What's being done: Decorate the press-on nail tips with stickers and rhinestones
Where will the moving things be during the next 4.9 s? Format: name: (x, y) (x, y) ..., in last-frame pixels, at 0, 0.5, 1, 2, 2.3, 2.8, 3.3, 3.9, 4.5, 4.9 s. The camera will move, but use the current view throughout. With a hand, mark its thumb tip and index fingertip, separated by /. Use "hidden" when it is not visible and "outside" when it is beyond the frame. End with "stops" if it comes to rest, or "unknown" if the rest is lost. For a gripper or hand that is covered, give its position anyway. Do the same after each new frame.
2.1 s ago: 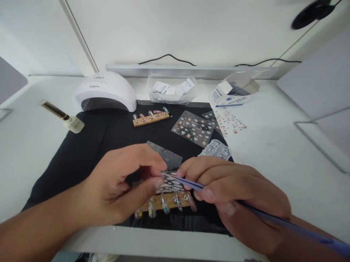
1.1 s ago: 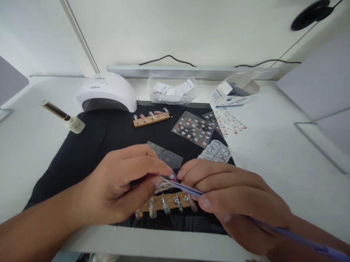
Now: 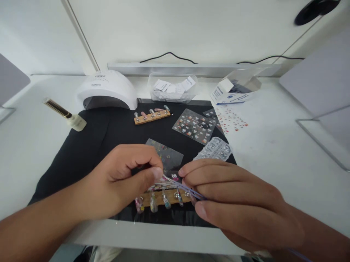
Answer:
blue tweezers: (246, 224) (249, 224) (252, 209) (242, 226) (235, 236) (228, 236) (228, 240) (226, 241) (226, 243) (226, 244)
sheet of white and colorful stickers: (167, 182) (166, 182) (166, 182) (167, 185) (166, 191) (163, 194) stops
left hand: (161, 166)/(153, 184) (156, 169)/(153, 185) (157, 172)/(155, 189) (162, 178)/(152, 194) (168, 180)/(152, 198) (166, 176)/(150, 193) (164, 186)/(153, 201) (166, 185)/(155, 201) stops
right hand: (201, 208)/(195, 215) (208, 204)/(198, 212) (218, 206)/(200, 209) (197, 204)/(194, 212) (190, 213)/(189, 222) (199, 220)/(192, 232) (191, 219)/(190, 232) (194, 230)/(197, 242) (199, 233)/(192, 242) (203, 239)/(191, 241)

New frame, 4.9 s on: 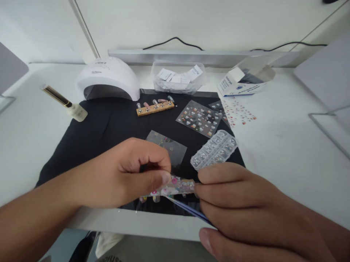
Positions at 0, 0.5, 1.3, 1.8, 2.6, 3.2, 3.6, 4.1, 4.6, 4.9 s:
blue tweezers: (235, 237) (235, 240) (313, 202) (272, 200) (243, 182) (235, 182) (233, 181) (233, 180) (236, 182) (238, 184)
sheet of white and colorful stickers: (170, 186) (169, 187) (144, 138) (154, 145) stops
small pink sticker: hidden hidden (193, 174) (187, 200) (171, 179) (168, 179) (168, 177) (169, 176) hidden hidden
left hand: (171, 175)/(158, 190) (171, 171)/(156, 186) (135, 116)/(132, 124) (147, 178)/(154, 161) (168, 194)/(165, 186) (167, 194)/(168, 188) (167, 194)/(168, 187) (167, 194)/(169, 187) (167, 199)/(173, 190) (170, 197)/(173, 192)
right hand: (211, 231)/(197, 232) (210, 233)/(195, 232) (254, 188)/(232, 197) (231, 185)/(219, 193) (207, 179)/(201, 186) (205, 179)/(201, 188) (204, 178)/(200, 188) (203, 178)/(199, 188) (199, 178)/(199, 187) (198, 180)/(197, 188)

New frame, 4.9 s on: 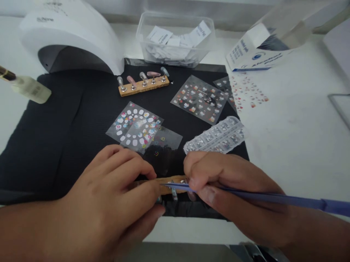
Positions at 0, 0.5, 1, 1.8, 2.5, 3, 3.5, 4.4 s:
left hand: (157, 199)/(162, 193) (157, 198)/(162, 195) (157, 197)/(166, 190) (149, 199)/(159, 199) (146, 184)/(162, 192) (142, 182)/(164, 194) unknown
right hand: (195, 183)/(193, 197) (250, 173)/(241, 173) (255, 163)/(243, 161) (257, 157)/(250, 155) (261, 154)/(255, 153) (267, 153)/(256, 150) unknown

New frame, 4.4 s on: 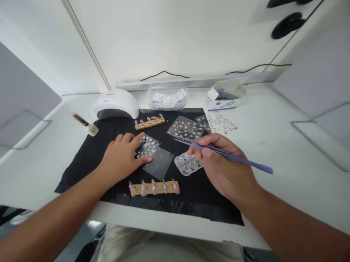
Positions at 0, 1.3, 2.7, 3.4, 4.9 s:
blue tweezers: (225, 155) (239, 180) (233, 180) (235, 180) (218, 175)
sheet of white and colorful stickers: (145, 146) (174, 152) (169, 151) (171, 146) (171, 151)
left hand: (147, 155)/(143, 134) (166, 165)/(160, 116) (167, 168)/(169, 151) (170, 179)/(172, 147) (162, 165)/(168, 159)
right hand: (202, 147)/(201, 144) (213, 177)/(203, 174) (207, 177)/(197, 174) (213, 180)/(207, 173) (204, 180)/(195, 181)

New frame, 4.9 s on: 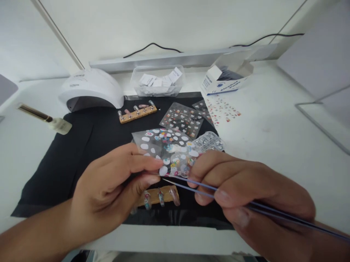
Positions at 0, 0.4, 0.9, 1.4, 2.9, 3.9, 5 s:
blue tweezers: (260, 208) (273, 212) hidden hidden hidden (262, 216) hidden
sheet of white and colorful stickers: (167, 153) (167, 153) (168, 153) (169, 154) (166, 152) (168, 153) (149, 147)
small yellow sticker: hidden hidden hidden hidden hidden (157, 183) (173, 211)
left hand: (155, 174)/(163, 166) (153, 173)/(164, 168) (155, 175)/(165, 171) (154, 175)/(168, 174) (155, 177)/(165, 170) (152, 168)/(167, 161) (142, 154)/(145, 146)
right hand: (228, 211)/(214, 215) (229, 210)/(216, 214) (232, 214)/(217, 219) (227, 210)/(218, 222) (222, 203)/(208, 205) (219, 208)/(201, 215) (254, 231)/(241, 240)

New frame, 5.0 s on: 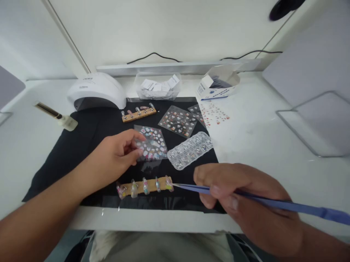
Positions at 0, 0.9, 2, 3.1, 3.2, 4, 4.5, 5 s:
blue tweezers: (261, 201) (229, 167) (222, 171) (219, 169) (219, 169) (224, 167) (227, 154) (238, 146)
left hand: (143, 148)/(146, 142) (168, 189)/(164, 185) (168, 186)/(163, 186) (169, 184)/(164, 186) (168, 185)/(164, 186) (168, 198)/(167, 200) (164, 191)/(175, 191) (164, 181)/(171, 193)
right hand: (224, 196)/(214, 198) (194, 176)/(196, 186) (194, 180)/(194, 189) (192, 177)/(193, 185) (192, 178)/(192, 186) (192, 176)/(193, 186) (197, 164)/(199, 166) (200, 156)/(202, 154)

